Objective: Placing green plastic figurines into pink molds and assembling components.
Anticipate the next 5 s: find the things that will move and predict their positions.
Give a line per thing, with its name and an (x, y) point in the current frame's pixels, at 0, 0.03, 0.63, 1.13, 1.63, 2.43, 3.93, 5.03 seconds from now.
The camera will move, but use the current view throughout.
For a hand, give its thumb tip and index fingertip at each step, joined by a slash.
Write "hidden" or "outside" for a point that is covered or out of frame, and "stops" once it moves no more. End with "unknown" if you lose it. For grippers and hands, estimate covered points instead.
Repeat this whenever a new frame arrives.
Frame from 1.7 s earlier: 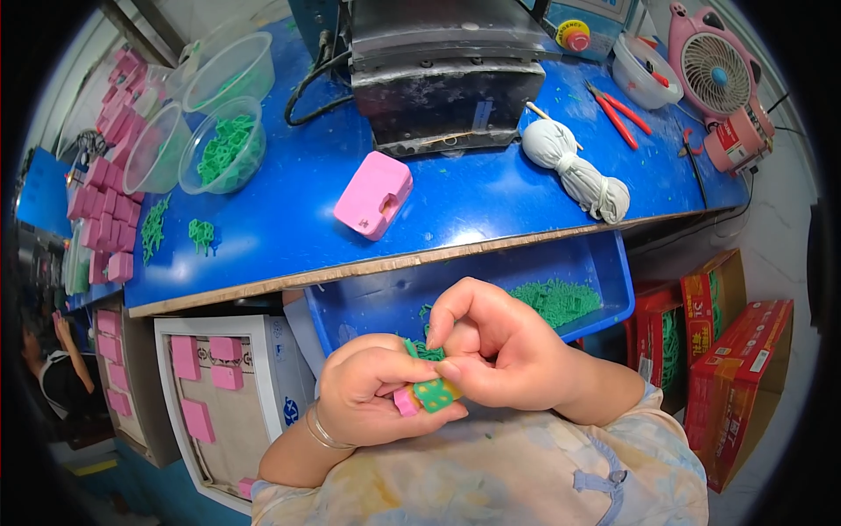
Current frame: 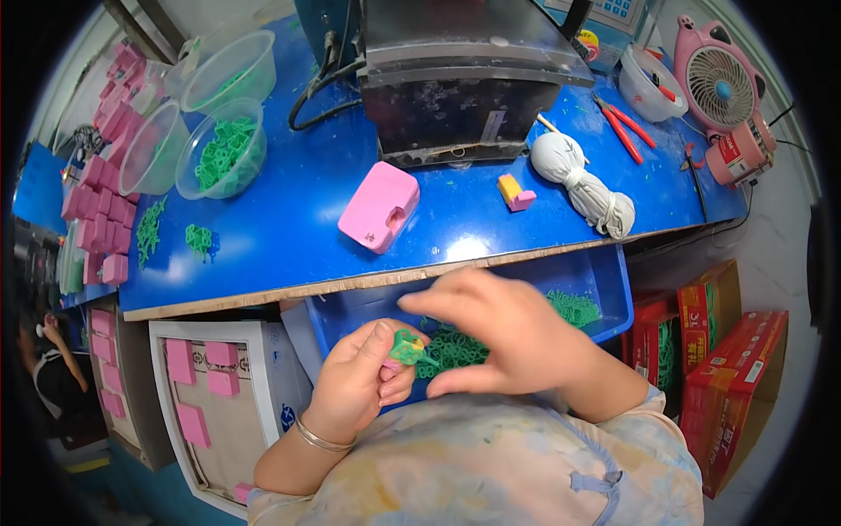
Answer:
green plastic figurine: (409, 350) (411, 352) (426, 364) (426, 370) (429, 354) (427, 354) (393, 339) (399, 342)
yellow mold insert with small pink end: (396, 360) (398, 362) (404, 365) (403, 369) (409, 358) (408, 361) (368, 376) (380, 367)
left hand: (375, 321)/(418, 342) (384, 324)/(424, 343) (411, 375)/(425, 367) (415, 373)/(422, 377) (407, 355)/(418, 380) (402, 352)/(385, 389) (369, 332)/(383, 337) (419, 358)/(414, 348)
right hand: (440, 357)/(437, 287) (429, 390)/(410, 321) (428, 382)/(411, 342) (427, 382)/(409, 354) (424, 374)/(412, 343) (428, 374)/(414, 349) (443, 375)/(422, 357) (423, 355)/(427, 377)

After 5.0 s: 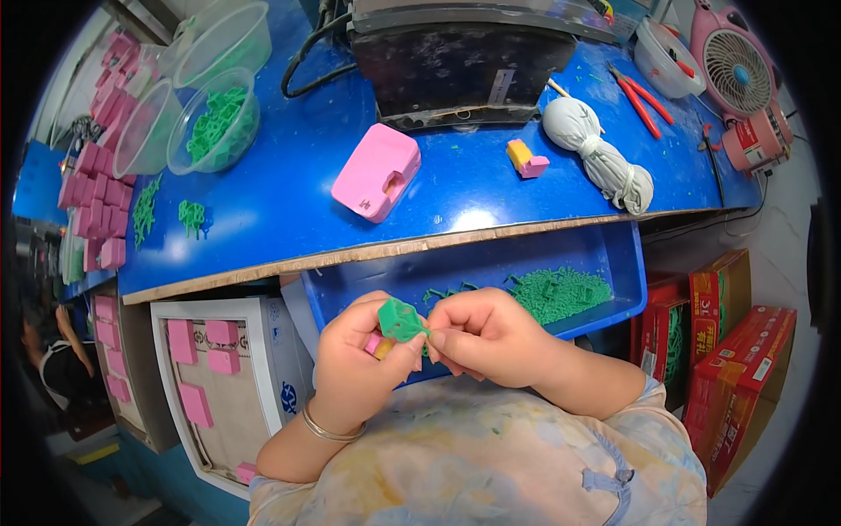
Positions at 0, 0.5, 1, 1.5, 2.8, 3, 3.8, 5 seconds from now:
green plastic figurine: (401, 320) (357, 348) (410, 315) (400, 304) (408, 316) (409, 314) hidden hidden
yellow mold insert with small pink end: (380, 346) (391, 363) (405, 384) (375, 332) (361, 327) (369, 336) (187, 196) (379, 307)
yellow mold insert with L-shaped pink end: (526, 159) (526, 159) (526, 159) (526, 159) (526, 159) (526, 159) (526, 159) (412, 317)
left hand: (422, 337)/(417, 325) (389, 327)/(376, 313) (415, 346)/(434, 345) (411, 321)/(411, 306) (413, 338)/(396, 290) (411, 344)/(392, 290) (185, 195)/(173, 171) (367, 325)/(374, 268)
right hand: (426, 334)/(430, 358) (406, 339)/(434, 358) (442, 357)/(410, 274) (430, 322)/(423, 326) (438, 318)/(439, 327) (443, 332)/(451, 326) (500, 260)/(508, 236) (428, 343)/(427, 318)

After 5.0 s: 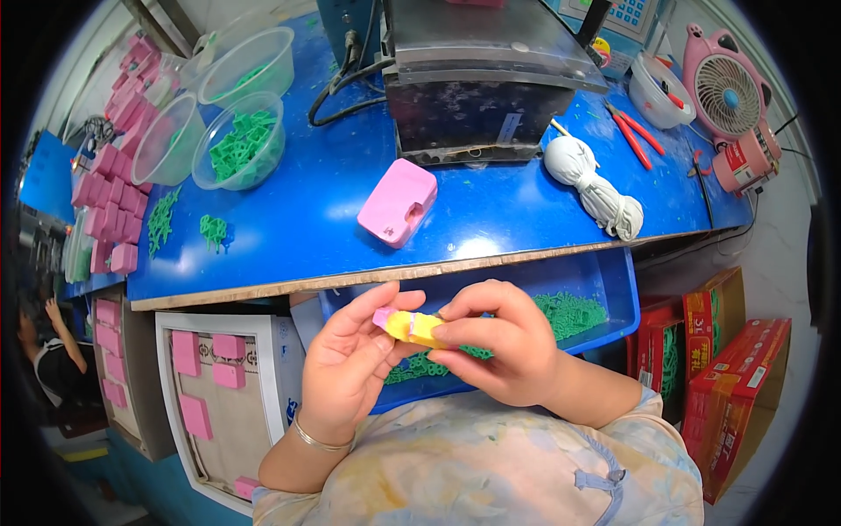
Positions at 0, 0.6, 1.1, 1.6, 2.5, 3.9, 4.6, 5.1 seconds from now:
yellow mold insert with small pink end: (396, 322) (403, 340) (415, 353) (434, 343) hidden (516, 194) stops
yellow mold insert with L-shaped pink end: (427, 330) (424, 353) (433, 380) (437, 370) (512, 214) stops
pink hinged mold: (398, 203) (398, 203) (398, 203) (398, 203) (402, 201) (401, 238) (394, 227) (405, 237)
white tied cloth pouch: (590, 185) (590, 185) (590, 185) (590, 185) (559, 190) (573, 191) (472, 250) (593, 183)
left hand: (385, 338)/(393, 287) (411, 356)/(403, 278) (412, 358)/(366, 265) (417, 348)/(442, 297) (392, 256)/(384, 219) (437, 306)/(377, 190) (448, 299)/(358, 190) (452, 313)/(352, 214)
right hand: (440, 355)/(441, 330) (435, 372)/(424, 361) (425, 392)/(414, 329) (442, 369)/(430, 323) (566, 243)/(567, 204) (565, 228)/(581, 177) (482, 320)/(486, 277) (592, 207)/(609, 180)

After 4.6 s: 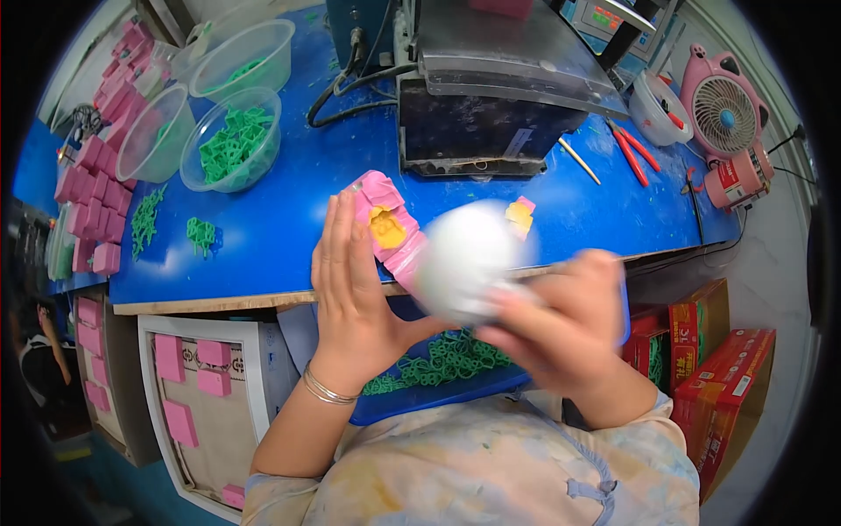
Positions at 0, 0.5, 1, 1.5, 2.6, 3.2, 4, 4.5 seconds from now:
white tied cloth pouch: (484, 270) (596, 201) (598, 208) stops
left hand: (448, 313)/(366, 201) (451, 326)/(359, 227) (456, 324)/(363, 238) (446, 328)/(357, 214) (442, 330)/(392, 226) (443, 324)/(394, 226) (432, 314)/(392, 227) (441, 320)/(391, 227)
right hand: (489, 338)/(498, 298) (592, 224)/(611, 198) (443, 281)/(451, 262) (446, 271)/(454, 249) (490, 282)/(478, 269) (474, 322)/(469, 284) (464, 328)/(460, 287) (455, 325)/(451, 291)

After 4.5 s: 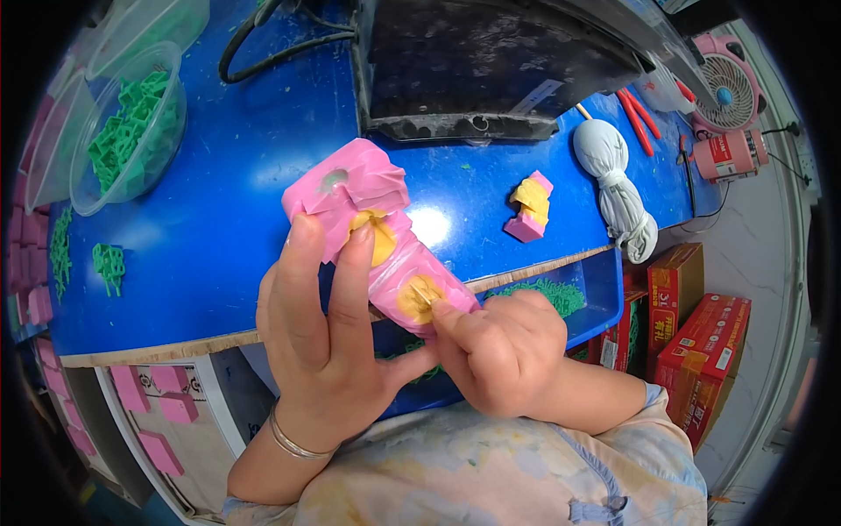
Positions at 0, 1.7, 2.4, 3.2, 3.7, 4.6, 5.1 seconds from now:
yellow mold insert with small pink end: (535, 189) (535, 189) (535, 198) (489, 335) (501, 330) (442, 276) (427, 280)
yellow mold insert with L-shaped pink end: (527, 221) (527, 221) (527, 224) (475, 382) (493, 379) (446, 320) (437, 302)
pink hinged mold: (386, 250) (390, 253) (404, 255) (374, 226) (374, 226) (438, 289) (438, 298)
thin toothpick: (423, 293) (575, 215) (582, 216) (589, 217) stops
left hand: (428, 330)/(356, 230) (439, 340)/(367, 231) (452, 342)/(382, 251) (490, 407)/(460, 312) (449, 398)/(403, 311) (394, 318)/(341, 214) (453, 319)/(373, 204)
right hand: (449, 341)/(447, 305) (581, 234)/(590, 233) (527, 237)/(543, 170) (470, 390)/(510, 347) (483, 397)/(524, 318) (458, 324)/(468, 245) (450, 315)/(448, 250)

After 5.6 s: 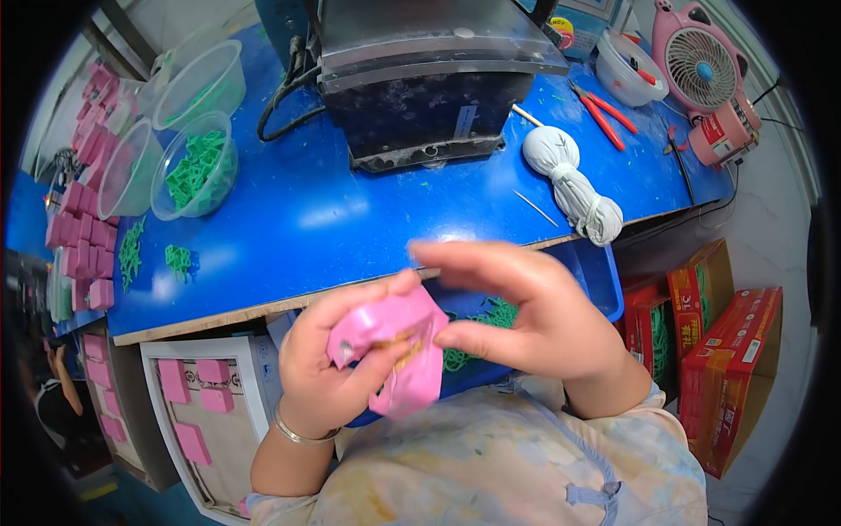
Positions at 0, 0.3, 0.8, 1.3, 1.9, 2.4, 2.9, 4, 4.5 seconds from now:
yellow mold insert with L-shaped pink end: (406, 347) (400, 363) (432, 375) (433, 362) (402, 339) hidden hidden hidden hidden
pink hinged mold: (396, 348) (397, 378) (439, 391) (439, 378) (403, 339) (412, 355) (418, 381) (427, 361) (426, 360)
left hand: (404, 342)/(381, 287) (414, 387)/(390, 323) (420, 417)/(422, 339) (431, 388)/(419, 315) (398, 343)/(400, 290) (437, 387)/(414, 315) (414, 439)/(432, 350) (444, 388)/(398, 315) (446, 402)/(342, 321)
right hand: (445, 341)/(426, 254) (432, 374)/(411, 343) (450, 389)/(421, 352) (436, 375)/(418, 339) (455, 362)/(451, 327) (436, 374)/(443, 333) (435, 415)/(414, 352) (415, 329)/(382, 343) (427, 383)/(381, 346)

